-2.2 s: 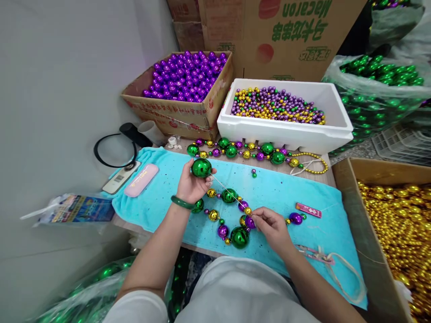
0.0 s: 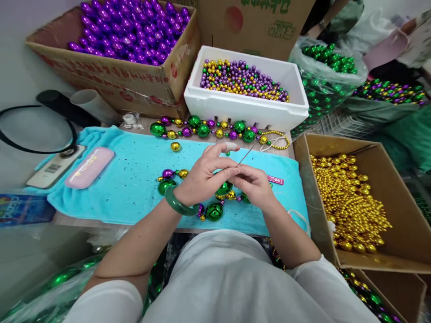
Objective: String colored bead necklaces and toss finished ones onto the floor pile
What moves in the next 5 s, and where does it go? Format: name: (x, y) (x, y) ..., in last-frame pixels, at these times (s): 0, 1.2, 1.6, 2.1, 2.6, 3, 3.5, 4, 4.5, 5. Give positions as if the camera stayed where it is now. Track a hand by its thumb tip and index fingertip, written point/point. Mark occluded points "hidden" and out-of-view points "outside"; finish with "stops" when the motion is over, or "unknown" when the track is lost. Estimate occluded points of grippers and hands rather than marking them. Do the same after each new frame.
multicolored bead necklace: (199, 196) (204, 189) (207, 206) (206, 196) (204, 193) (204, 194) (196, 187) (195, 189) (193, 192) (199, 194)
large green bead: (223, 188) (251, 218) (251, 218) (254, 220) (250, 212) (252, 214) (252, 214) (252, 214) (235, 211) (230, 214)
long beading needle: (244, 158) (305, 189) (295, 191) (296, 184) (311, 170) (335, 168) (368, 176) (359, 161) (394, 160) (266, 162)
left hand: (238, 173)/(241, 174) (202, 212)/(201, 201) (247, 225)/(243, 211) (266, 216)/(265, 217) (259, 219)/(258, 206) (242, 217)/(244, 199) (185, 207)/(186, 205) (248, 225)/(247, 202) (245, 217)/(242, 204) (230, 149)/(230, 149)
right hand: (230, 178)/(228, 177) (288, 203)/(284, 199) (273, 202)/(270, 201) (281, 202)/(272, 196) (295, 197)/(288, 193) (307, 199)/(301, 193) (341, 199)/(338, 195) (333, 212)/(324, 206) (364, 188)/(367, 177) (277, 185)/(274, 186)

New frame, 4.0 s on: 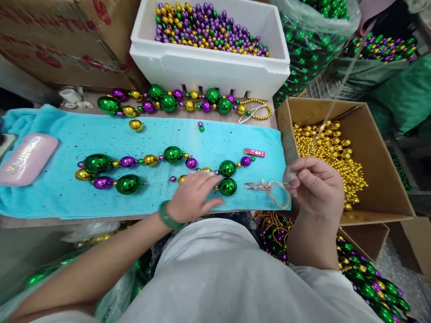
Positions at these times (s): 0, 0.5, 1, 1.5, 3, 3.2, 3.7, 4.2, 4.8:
multicolored bead necklace: (162, 170) (164, 175) (171, 176) stops
large green bead: (228, 187) (210, 189) (206, 193) stops
long beading needle: (333, 103) (376, 102) (238, 131) (225, 138) (220, 134) (220, 137) (209, 147) (210, 146) (231, 135)
small purple bead: (200, 124) (200, 124) (199, 123) (204, 114) (218, 132) (230, 153) (222, 161) (224, 160) (237, 150)
medium gold bead: (136, 125) (136, 125) (136, 125) (136, 125) hidden (139, 120) (182, 122) (183, 121) (232, 139)
left hand: (221, 202)/(220, 178) (221, 193)/(218, 182) (202, 122)/(203, 123) (202, 110)/(205, 112) (157, 114)/(154, 111) (149, 123)/(143, 117) (177, 113)/(178, 111) (182, 114)/(177, 108) (209, 129)/(209, 124)
right hand: (303, 173)/(294, 168) (340, 143)/(344, 129) (250, 155)/(248, 157) (242, 156)/(239, 158) (234, 155)/(232, 157) (233, 156)/(232, 158) (227, 163)/(225, 166) (229, 163)/(227, 166) (240, 152)/(239, 154)

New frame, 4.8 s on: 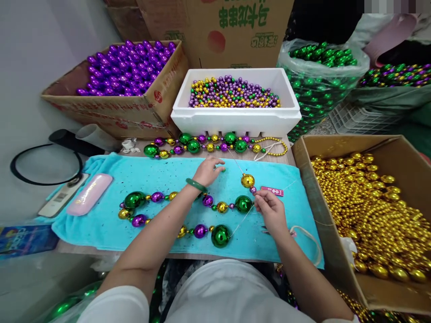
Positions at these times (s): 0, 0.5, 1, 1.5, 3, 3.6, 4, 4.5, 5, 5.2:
multicolored bead necklace: (192, 214) (192, 214) (192, 214) (192, 214) (186, 208) (185, 195) (186, 196) (179, 194) (175, 190) (175, 193)
large green bead: (220, 236) (220, 236) (220, 236) (220, 236) (227, 240) (207, 221) (207, 221) (207, 221) (167, 206) (176, 208)
long beading needle: (246, 178) (241, 179) (239, 181) (238, 185) (241, 159) (332, 162) (327, 170) outside (343, 181) (285, 173)
small purple bead: (253, 190) (253, 194) (252, 197) (252, 198) (223, 213) (223, 213) (223, 213) hidden hidden hidden
medium gold bead: (248, 180) (247, 186) (244, 188) (243, 190) (175, 225) stops
small green bead: (221, 163) (220, 158) (218, 161) (216, 163) (252, 248) stops
left hand: (226, 169)/(226, 165) (217, 157)/(221, 156) (217, 159)/(221, 157) (215, 160)/(219, 157) (229, 250)/(230, 226) (174, 209)/(180, 199) (193, 215)/(201, 203) (233, 223)/(233, 222) (188, 218)/(196, 212) (213, 221)/(219, 209)
right hand: (255, 196)/(254, 196) (258, 200)/(256, 202) (256, 202)/(255, 204) (257, 205)/(255, 207) (317, 202)/(302, 203) (350, 205)/(341, 202) (326, 217)/(321, 212) (372, 221)/(362, 220) (323, 210)/(319, 211) (288, 209)/(284, 210)

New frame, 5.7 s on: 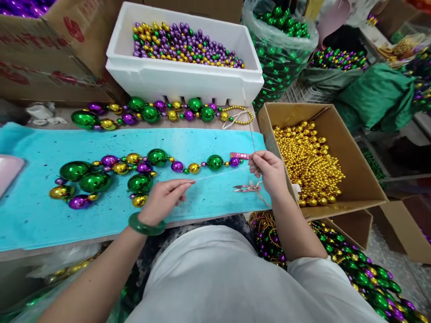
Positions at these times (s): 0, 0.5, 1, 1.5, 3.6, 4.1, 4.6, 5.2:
long beading needle: (249, 121) (210, 166) (205, 166) (205, 166) (205, 166) hidden hidden hidden
strand of small gold beads: hidden hidden hidden hidden (253, 145) (254, 182) (248, 181) (244, 184)
thread snips with cord loop: (247, 188) (247, 188) (247, 188) (247, 188) (247, 188) (246, 190) (253, 195) (252, 175)
left hand: (189, 185)/(193, 183) (185, 196)/(188, 185) (221, 180)/(219, 179) (225, 176)/(224, 169) unknown
right hand: (253, 155)/(251, 158) (230, 170)/(227, 171) (267, 156)/(262, 154) (287, 162)/(286, 169) (374, 154)/(372, 134) (254, 196)/(248, 190) (259, 199)/(253, 196) (250, 173)/(245, 185)

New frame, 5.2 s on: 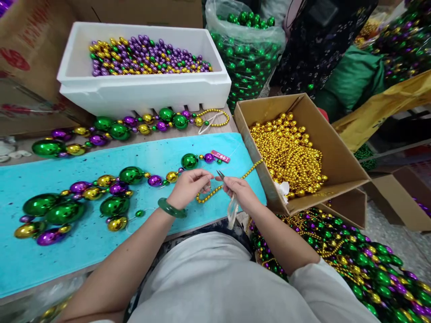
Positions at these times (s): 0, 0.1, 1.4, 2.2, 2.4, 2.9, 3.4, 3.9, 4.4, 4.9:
strand of small gold beads: (219, 189) (219, 189) (215, 189) (200, 197) (209, 191) (210, 188) (233, 177) (234, 177) (206, 190) (205, 190)
left hand: (215, 176)/(214, 180) (216, 177)/(214, 181) (192, 182)/(192, 185) (188, 176)/(194, 174) (201, 182)/(204, 182) (204, 178)/(205, 180) (195, 177)/(195, 176) (196, 176)/(196, 176) (197, 176)/(197, 177) (197, 179)/(199, 182)
right hand: (223, 177)/(222, 190) (224, 176)/(223, 190) (220, 155)/(219, 158) (192, 181)/(195, 181) (219, 177)/(221, 178) (217, 175)/(220, 177) (197, 182)/(202, 184) (198, 183)/(201, 185) (198, 181)/(200, 176) (198, 168)/(200, 171)

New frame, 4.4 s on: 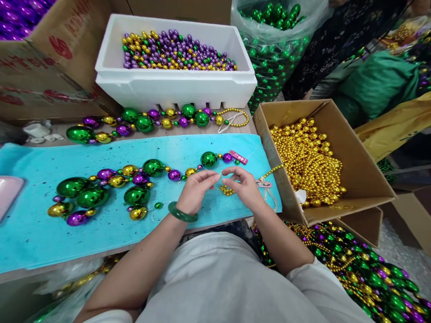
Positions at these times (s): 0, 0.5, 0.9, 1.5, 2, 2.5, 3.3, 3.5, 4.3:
strand of small gold beads: (229, 191) (230, 191) (222, 193) (229, 189) (225, 191) (220, 191) (215, 191) (207, 182) (233, 189)
left hand: (222, 176)/(220, 177) (223, 179)/(222, 182) (215, 170)/(215, 170) (224, 180)/(223, 183) (218, 174)/(217, 177) (218, 173)/(217, 175) (173, 190)/(172, 191) (163, 193)/(158, 195) (258, 176)/(257, 180)
right hand: (222, 181)/(223, 176) (225, 168)/(226, 172) (225, 178)/(221, 181) (222, 175)/(224, 177) (217, 177)/(220, 179) (219, 175)/(217, 176) (270, 176)/(264, 174) (268, 172)/(264, 175) (245, 178)/(234, 171)

